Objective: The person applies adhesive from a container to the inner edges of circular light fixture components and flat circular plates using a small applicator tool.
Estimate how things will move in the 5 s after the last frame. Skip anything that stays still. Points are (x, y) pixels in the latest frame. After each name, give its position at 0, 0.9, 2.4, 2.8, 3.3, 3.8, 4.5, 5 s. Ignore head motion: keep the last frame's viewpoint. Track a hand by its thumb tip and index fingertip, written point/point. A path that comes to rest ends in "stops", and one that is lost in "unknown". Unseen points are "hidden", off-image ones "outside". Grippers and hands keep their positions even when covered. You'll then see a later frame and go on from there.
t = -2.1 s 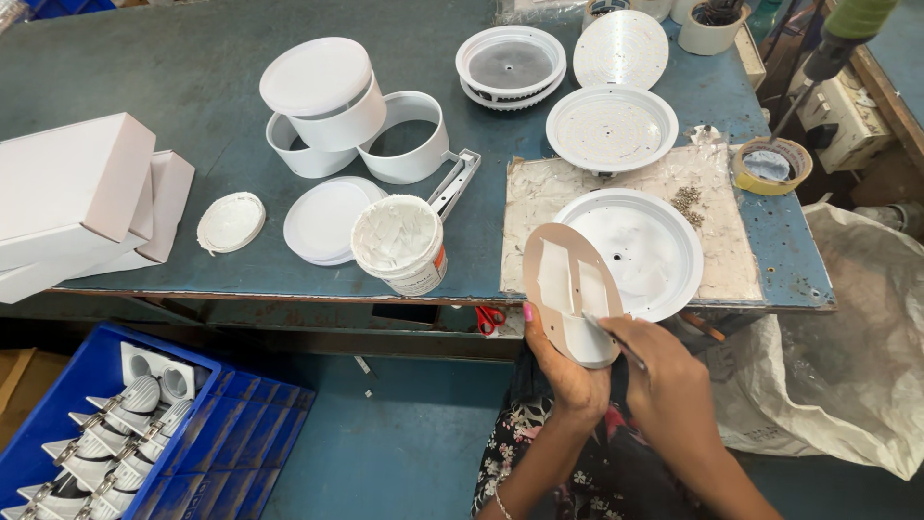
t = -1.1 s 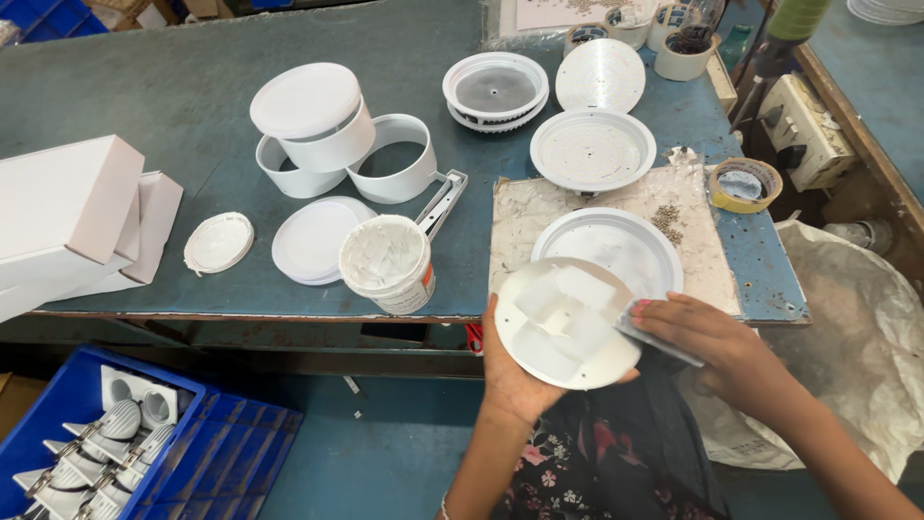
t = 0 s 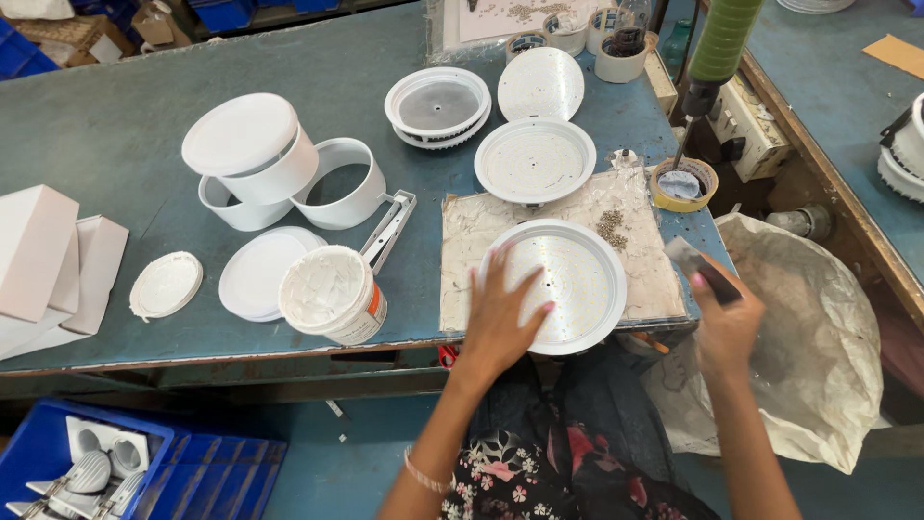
metal scraper with dark handle: (703, 270) (657, 234) (650, 233) (656, 234) (655, 239) (556, 217) hidden hidden
flat white circular plate: (554, 287) (521, 135) (525, 151) stops
round white light housing: (553, 287) (520, 131) (524, 151) stops
round white light housing: (437, 103) (437, 103) (432, 64) (506, 247) (497, 282) (477, 285) stops
white adhesive tub with orange label: (332, 293) (332, 293) (332, 293) (332, 293) (332, 293) (319, 294) (360, 301) (359, 300)
left hand: (550, 306)/(539, 264) (485, 168)/(475, 152) (428, 113)/(405, 111) (480, 307)/(456, 281) (521, 332)/(474, 321) (356, 330)/(252, 316) (377, 336)/(294, 298) (374, 336)/(292, 299)
right hand: (691, 277)/(699, 259) (648, 241)/(654, 222) (646, 242)/(651, 223) (650, 244)/(656, 225) (647, 249)/(654, 233) (558, 228)/(555, 207) (365, 308)/(345, 315) (369, 319)/(368, 315)

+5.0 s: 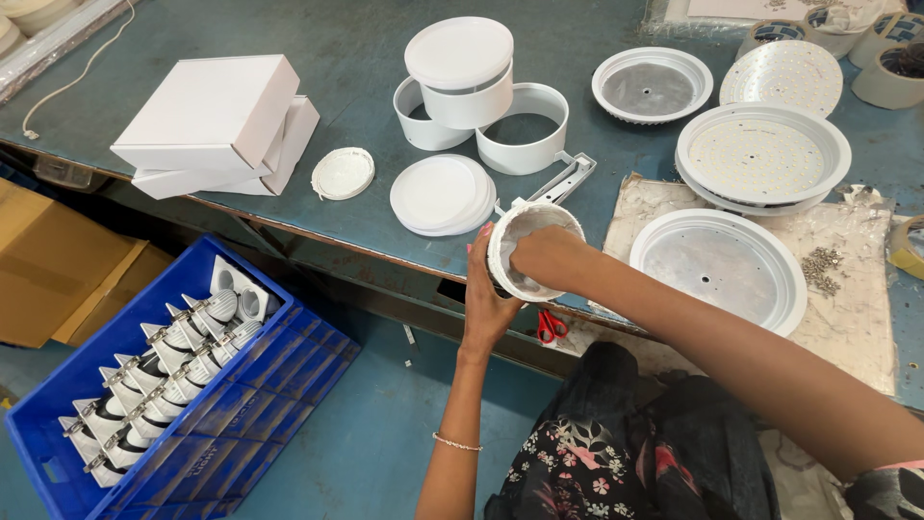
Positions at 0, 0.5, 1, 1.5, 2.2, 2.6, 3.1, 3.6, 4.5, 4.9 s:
metal scraper with dark handle: hidden (536, 237) (603, 183) (763, 264) (740, 307) (808, 296) (804, 273) (739, 319) (779, 317) (752, 361)
round white light housing: (716, 274) (716, 274) (716, 274) (716, 276) (745, 293) (801, 309) (826, 321) (796, 303) (795, 297) (808, 300)
white adhesive tub with orange label: (534, 251) (526, 243) (516, 236) stops
left hand: (543, 289)/(489, 229) (541, 280)/(488, 225) (523, 296)/(481, 262) (657, 253)/(626, 230) (675, 250)/(672, 247) (730, 274)/(717, 240) (761, 274)/(757, 241) (735, 237)/(748, 222) (735, 234)/(744, 218) (744, 250)/(747, 230)
right hand: (533, 272)/(533, 268) (566, 242)/(537, 238) (613, 191)/(598, 179) (775, 272)/(753, 245) (754, 352)/(739, 314) (814, 297)/(806, 311) (789, 277)/(786, 282) (749, 333)/(723, 293) (791, 339)/(779, 311) (741, 366)/(747, 350)

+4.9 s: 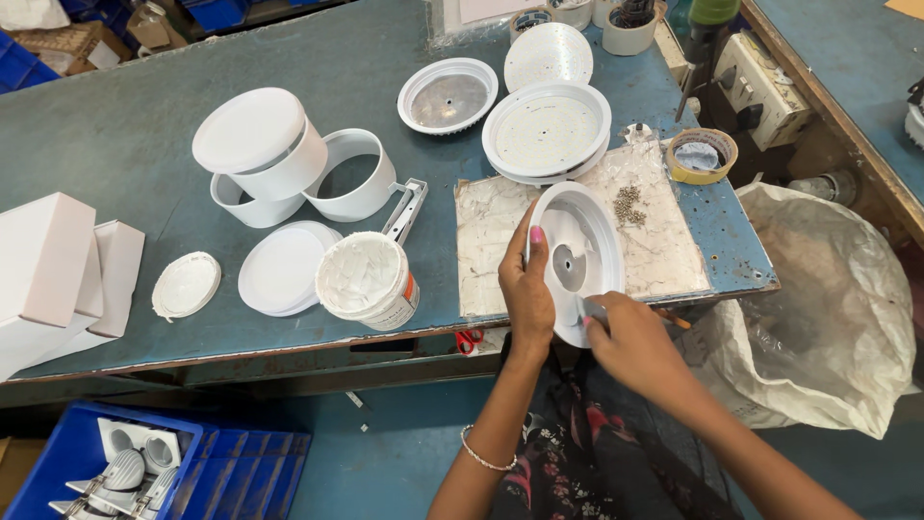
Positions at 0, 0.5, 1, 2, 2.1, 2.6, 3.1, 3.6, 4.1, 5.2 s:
metal scraper with dark handle: (595, 311) (594, 253) (617, 260) (578, 235) (581, 253) (570, 324) (589, 254) (616, 242) (604, 268) (618, 264)
round white light housing: (575, 264) (571, 277) (565, 287) (586, 290) (588, 292) (600, 289) (601, 291) (607, 293) (599, 294) (582, 279)
left hand: (537, 229)/(540, 205) (529, 244)/(529, 218) (514, 257)/(516, 229) (533, 275)/(536, 240) (528, 273)/(534, 239) (520, 265)/(533, 236) (524, 267)/(535, 235) (539, 274)/(544, 240) (527, 271)/(537, 238) (510, 246)/(528, 225)
right hand: (588, 319)/(589, 302) (598, 262)/(584, 242) (606, 262)/(597, 246) (567, 249)/(579, 241) (575, 262)/(571, 246) (595, 345)/(567, 320) (593, 275)/(595, 246) (602, 251)/(611, 255) (598, 274)/(603, 266) (629, 276)/(616, 259)

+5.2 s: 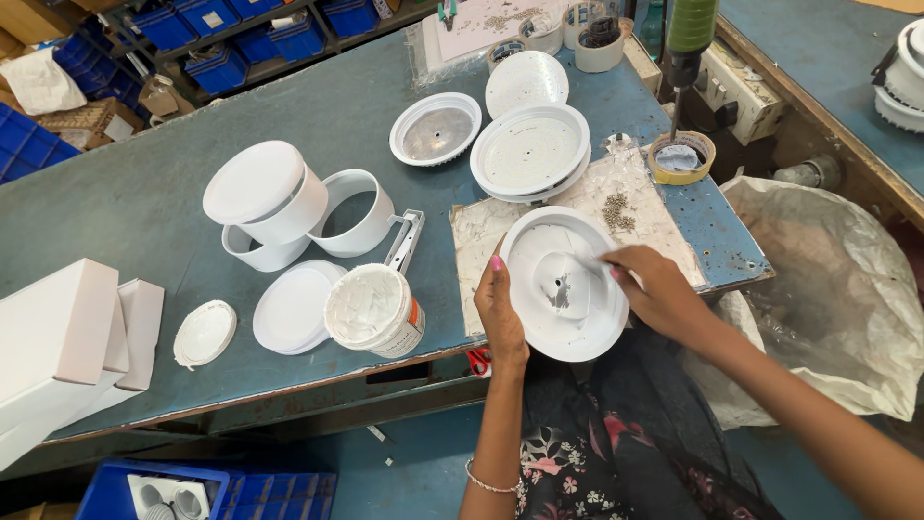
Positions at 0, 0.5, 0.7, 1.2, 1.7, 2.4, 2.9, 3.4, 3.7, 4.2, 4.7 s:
metal scraper with dark handle: (606, 266) (577, 339) (581, 245) (582, 314) (589, 349) (555, 330) (575, 338) (581, 252) (586, 328) (599, 298) (628, 222)
left hand: (497, 260)/(514, 239) (492, 268)/(505, 244) (495, 271)/(506, 246) (493, 272)/(503, 247) (488, 269)/(503, 247) (491, 278)/(501, 253) (484, 268)/(499, 246) (498, 270)/(510, 247) (492, 273)/(503, 251) (497, 253)/(514, 238) (487, 232)/(499, 233)
right hand: (619, 276)/(604, 260) (598, 349)/(577, 325) (591, 262)/(572, 243) (586, 321)/(565, 305) (604, 351)/(564, 329) (548, 339)/(549, 328) (609, 353)/(560, 336) (596, 267)/(582, 244) (598, 352)/(588, 318) (612, 316)/(601, 298) (625, 232)/(622, 218)

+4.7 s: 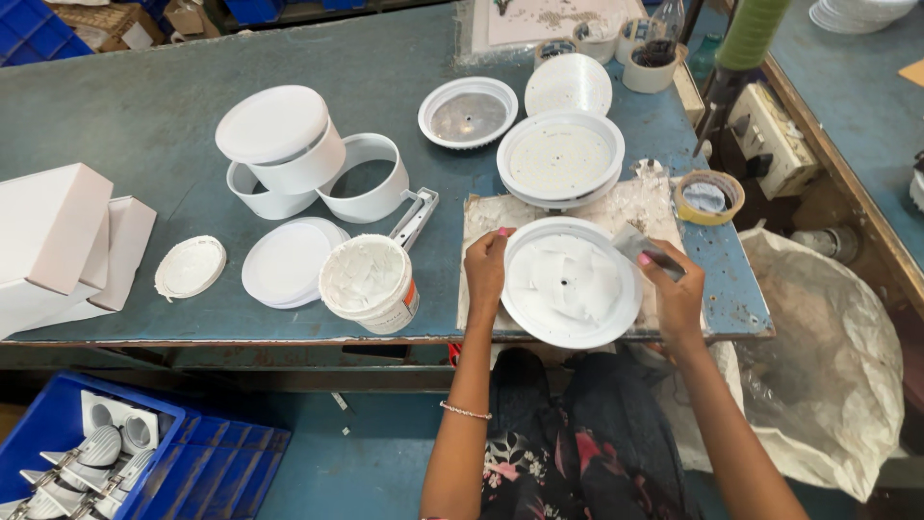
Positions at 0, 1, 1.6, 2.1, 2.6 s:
flat white circular plate: (567, 85) (567, 85) (562, 75) (551, 98) (519, 158)
left hand: (503, 230)/(514, 234) (595, 99)/(548, 80) (598, 90)/(562, 66) (555, 18)/(553, 19) (486, 207)/(480, 184)

